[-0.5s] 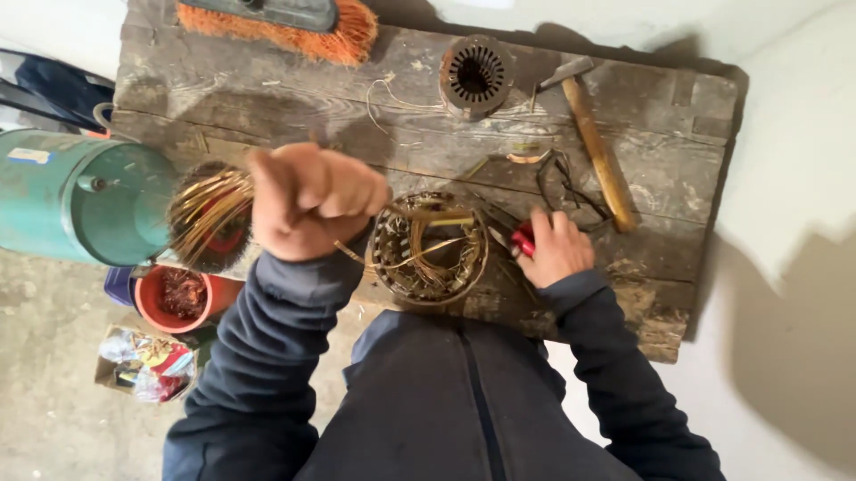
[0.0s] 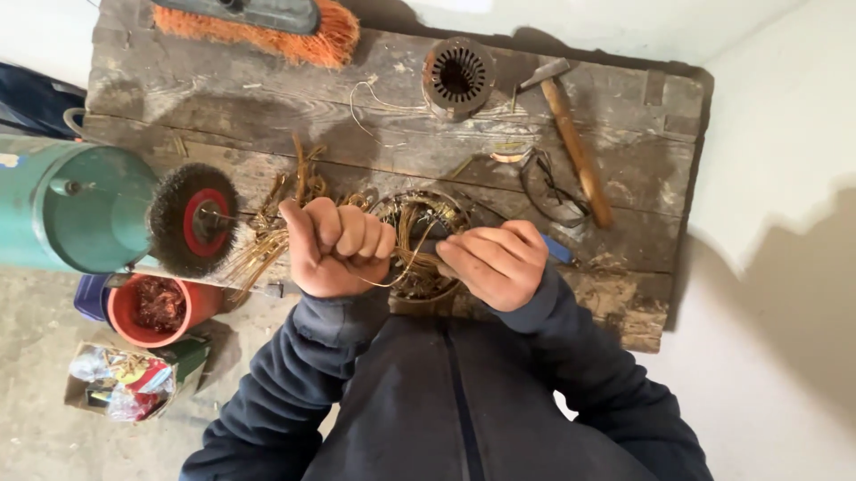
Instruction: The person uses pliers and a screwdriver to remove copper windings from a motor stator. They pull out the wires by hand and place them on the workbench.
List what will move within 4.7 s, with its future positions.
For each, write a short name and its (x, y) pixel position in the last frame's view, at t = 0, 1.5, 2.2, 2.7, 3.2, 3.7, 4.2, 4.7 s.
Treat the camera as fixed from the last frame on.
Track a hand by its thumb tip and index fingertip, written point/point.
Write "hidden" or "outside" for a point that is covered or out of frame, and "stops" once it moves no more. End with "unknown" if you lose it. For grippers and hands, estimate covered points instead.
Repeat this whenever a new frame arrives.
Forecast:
bundle of copper wire: (341, 251) (448, 313) (521, 306) (473, 339) (435, 327) (436, 328) (445, 340) (490, 330)
left hand: (279, 207)/(328, 246) (379, 285)/(396, 254) (534, 334)/(503, 254) (480, 391)/(501, 312) (416, 376)/(443, 354) (416, 341)/(437, 336) (427, 355)/(436, 359) (471, 348)/(478, 344)
right hand: (438, 261)/(443, 245) (503, 290)/(508, 286) (552, 283)/(520, 280) (513, 312)/(488, 285) (473, 318)/(459, 295) (467, 317)/(460, 296) (452, 339)/(443, 325) (509, 319)/(503, 302)

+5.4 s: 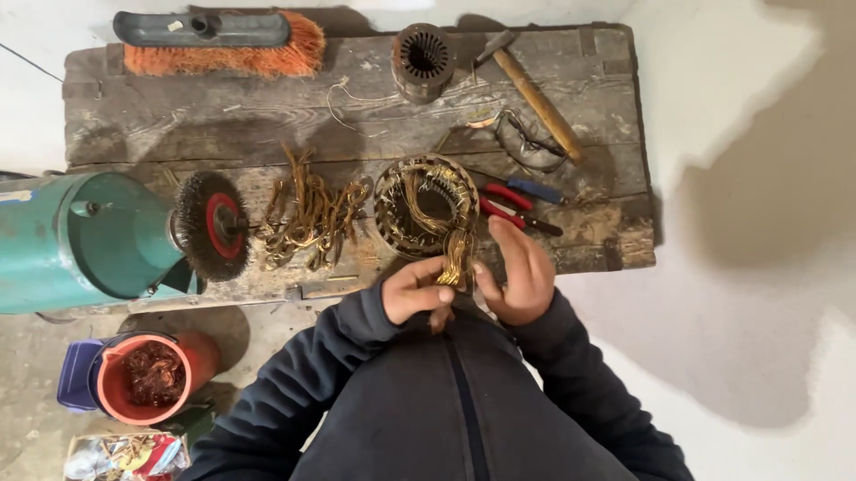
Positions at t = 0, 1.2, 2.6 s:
bundle of copper wire: (456, 261) (462, 303) (424, 276)
left hand: (452, 295)/(471, 277) (442, 302)/(435, 295) (409, 287)/(391, 285)
right hand: (481, 259)/(491, 230) (472, 304)/(487, 296) (426, 286)/(431, 250)

